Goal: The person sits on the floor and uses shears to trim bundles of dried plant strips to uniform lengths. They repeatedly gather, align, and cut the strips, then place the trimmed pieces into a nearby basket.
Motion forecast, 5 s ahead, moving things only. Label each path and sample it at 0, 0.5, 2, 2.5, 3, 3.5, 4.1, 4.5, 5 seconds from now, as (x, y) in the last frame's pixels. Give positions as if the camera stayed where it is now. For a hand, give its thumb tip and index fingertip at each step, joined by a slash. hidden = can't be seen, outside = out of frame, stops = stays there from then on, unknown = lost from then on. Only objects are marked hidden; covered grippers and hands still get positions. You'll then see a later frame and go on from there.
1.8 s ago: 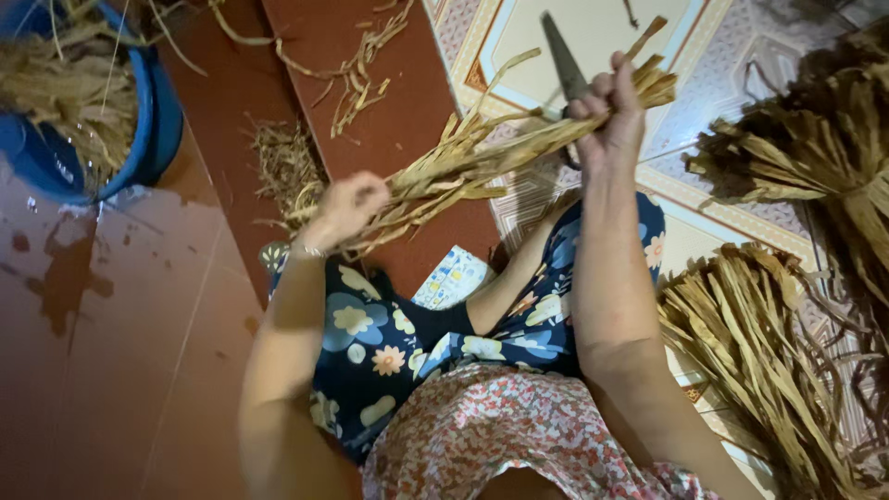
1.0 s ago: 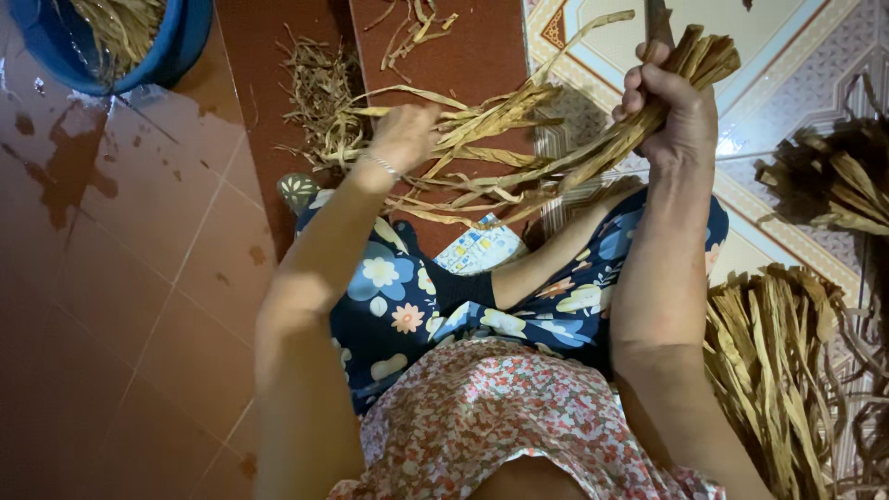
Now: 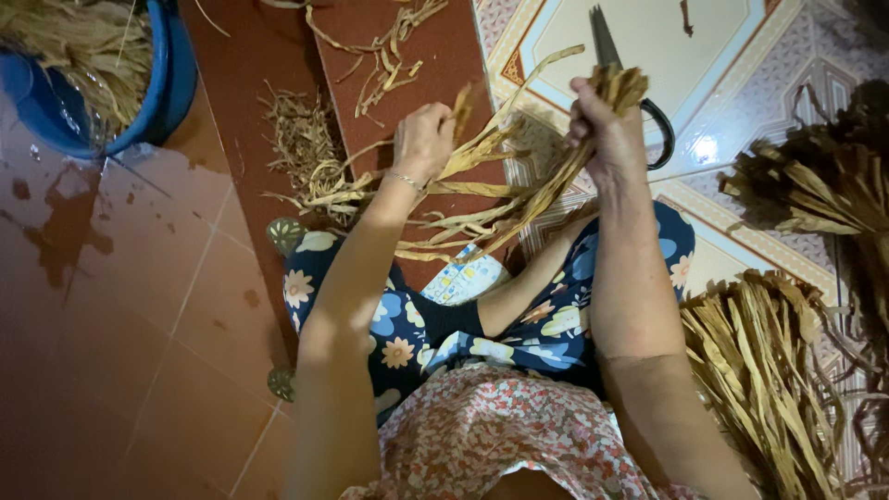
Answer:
bundle of dried plant strips: (567, 172) (548, 169) (576, 189) (582, 190) (581, 188) (575, 180) (560, 158) stops
left hand: (450, 118)/(449, 116) (523, 137)/(522, 130) (468, 136)/(464, 133) (479, 155)/(478, 146) (480, 168)/(476, 159) (482, 124)/(466, 111) (505, 191)/(499, 169) (551, 141)/(536, 133) (555, 126)/(551, 119)
right hand: (581, 86)/(577, 85) (557, 95)/(564, 94) (592, 101)/(584, 108) (599, 98)/(590, 113) (601, 94)/(587, 110) (591, 94)/(588, 101) (602, 83)/(595, 73) (592, 80)/(589, 80) (576, 88)/(572, 77)

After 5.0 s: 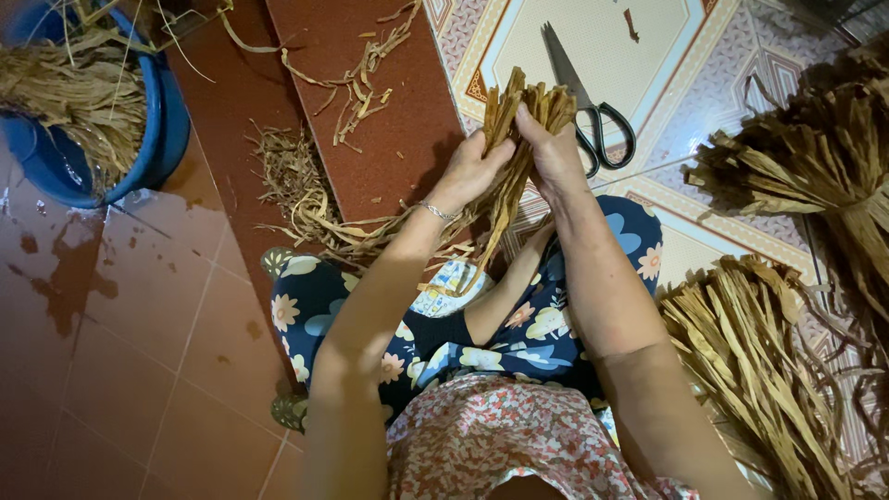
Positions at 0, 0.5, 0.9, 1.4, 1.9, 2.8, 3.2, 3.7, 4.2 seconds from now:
bundle of dried plant strips: (514, 169) (501, 174) (485, 169) (482, 167) (498, 171) (500, 177) (492, 185) (506, 179) (514, 177)
single long dried plant strip: (256, 49) (256, 49) (256, 49) (256, 49) (256, 49) (256, 49) (256, 49) (305, 80) (375, 178)
left hand: (509, 143)/(506, 136) (524, 176)/(507, 126) (508, 148)/(499, 129) (512, 112)/(490, 88) (355, 100)/(342, 85) (294, 118)/(292, 105) (308, 96)/(296, 60) (364, 111)/(358, 113) (473, 309)/(468, 303)
right hand: (520, 108)/(517, 97) (525, 101)/(503, 99) (495, 131)/(507, 83) (471, 177)/(469, 151) (486, 146)/(485, 135) (483, 125)/(491, 134) (476, 141)/(488, 144) (491, 132)/(497, 137) (490, 125)/(496, 132)

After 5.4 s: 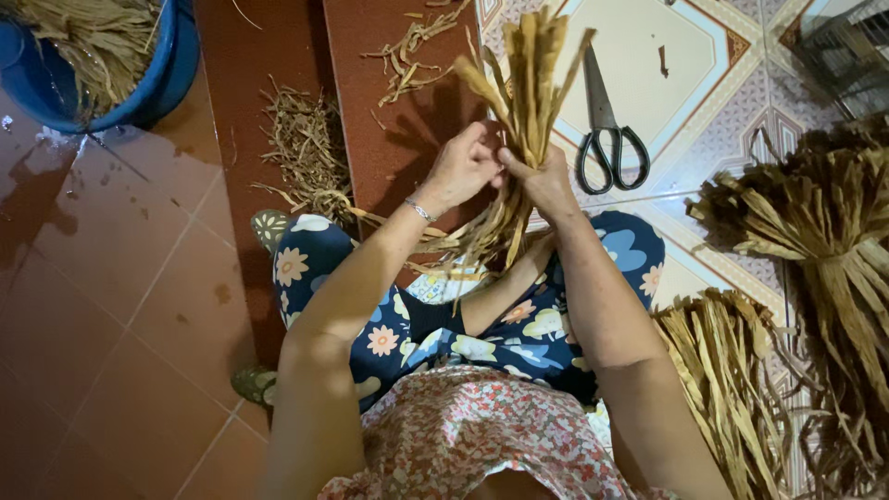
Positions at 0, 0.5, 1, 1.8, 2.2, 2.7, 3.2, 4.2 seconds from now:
bundle of dried plant strips: (520, 181) (466, 131) (387, 73) (532, 164) (467, 117) (431, 108) (408, 87) (422, 96)
black-handled shears: (604, 125) (604, 125) (604, 125) (604, 125) (604, 125) (597, 130) (618, 119) (569, 116)
left hand: (495, 161)/(493, 119) (471, 77)/(486, 96) (271, 38)/(291, 36) (528, 175)/(535, 99) (504, 105)/(510, 78) (448, 72)/(447, 97) (410, 48)/(425, 75) (431, 69)/(435, 97)
right hand: (501, 154)/(502, 147) (457, 169)/(474, 125) (555, 97)/(544, 78) (549, 142)/(554, 139) (628, 108)/(661, 76) (589, 172)/(619, 141) (612, 141)/(618, 125) (584, 138)/(551, 117)

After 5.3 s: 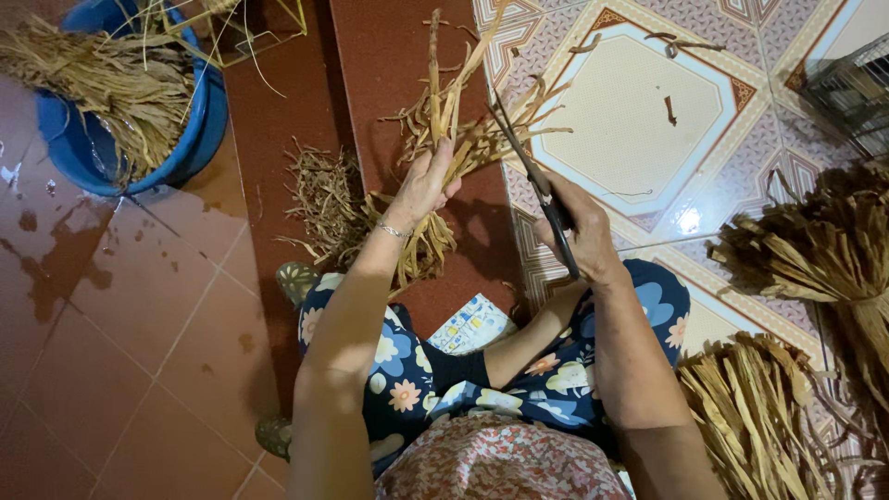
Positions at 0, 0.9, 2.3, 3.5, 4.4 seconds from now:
black-handled shears: (539, 187) (528, 196) (514, 204) (547, 179) (541, 182)
left hand: (445, 140)/(461, 138) (420, 131)/(430, 140) (434, 143)/(448, 158) (434, 140)/(443, 164) (441, 146)/(448, 137)
right hand: (533, 225)/(548, 175) (526, 232)/(539, 185) (524, 218)/(517, 239) (539, 208)/(535, 179) (536, 212)/(533, 180)

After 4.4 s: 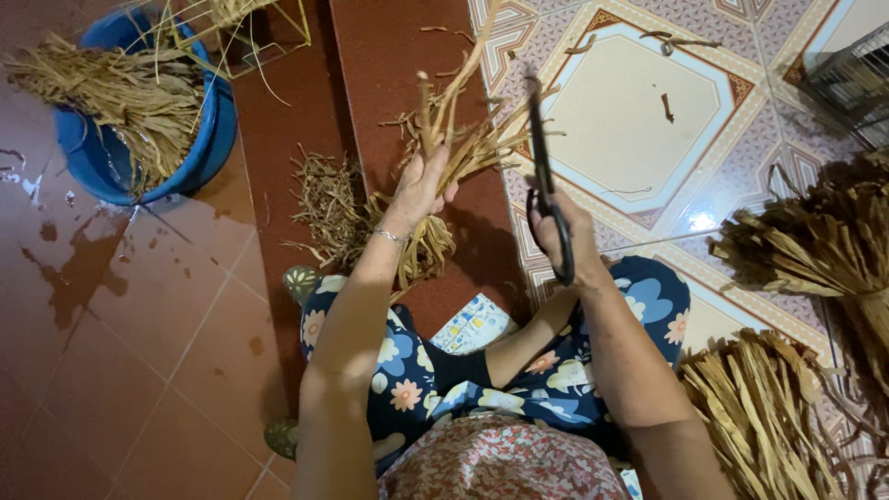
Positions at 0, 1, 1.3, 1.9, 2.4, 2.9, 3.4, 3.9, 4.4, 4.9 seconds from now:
bundle of dried plant strips: (433, 169) (430, 178) (429, 182) (412, 172) (399, 170) (406, 172) (423, 175) (404, 177) (403, 180) (372, 170)
black-handled shears: (543, 183) (523, 196) (525, 196) (564, 177) (530, 193) (524, 197) (538, 188) (564, 179) (539, 183) (509, 208)
left hand: (443, 149)/(451, 140) (452, 163)/(459, 159) (456, 171)/(458, 169) (430, 149)/(423, 156) (411, 146)/(409, 156) (424, 151)/(424, 161) (443, 162)/(435, 176) (417, 153)/(414, 164) (419, 155)/(419, 163) (357, 137)/(371, 153)
right hand: (538, 214)/(535, 182) (516, 229)/(534, 188) (514, 226)/(531, 183) (553, 195)/(548, 187) (536, 210)/(522, 196) (537, 213)/(524, 226) (529, 213)/(536, 180) (562, 194)/(552, 178) (535, 201)/(528, 195) (522, 218)/(506, 234)

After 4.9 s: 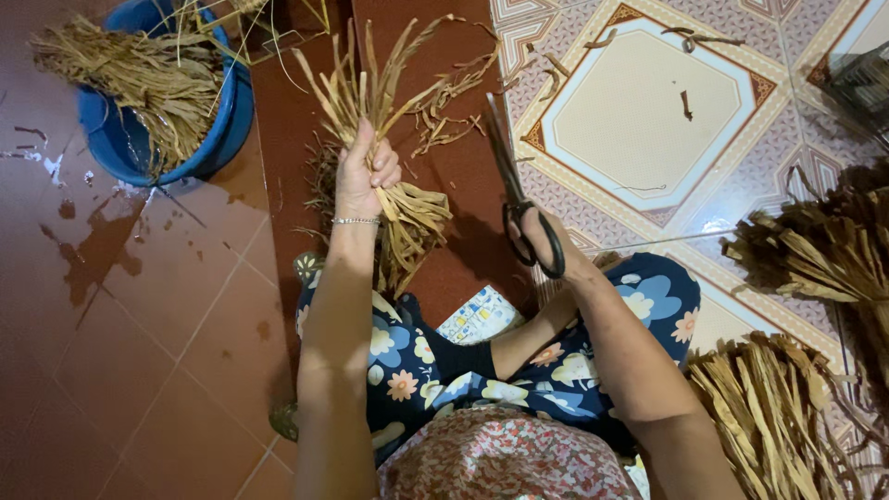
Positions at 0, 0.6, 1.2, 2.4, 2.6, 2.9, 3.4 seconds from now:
bundle of dried plant strips: (375, 156) (405, 162) (413, 168) (257, 116) (268, 120) (339, 164) (611, 187)
black-handled shears: (515, 199) (510, 195) (512, 185) (518, 206) (497, 222) (503, 239) (503, 239)
left hand: (360, 121)/(374, 139) (414, 129)/(414, 148) (432, 144)/(441, 146) (233, 54)/(251, 78) (242, 56)/(252, 75) (318, 111)/(346, 137) (562, 272)/(577, 253)
right hand: (529, 209)/(511, 225) (514, 201)/(497, 209) (525, 188)/(495, 198) (523, 221)/(527, 199) (509, 228)/(517, 188) (490, 217)/(430, 219) (623, 115)/(614, 121)

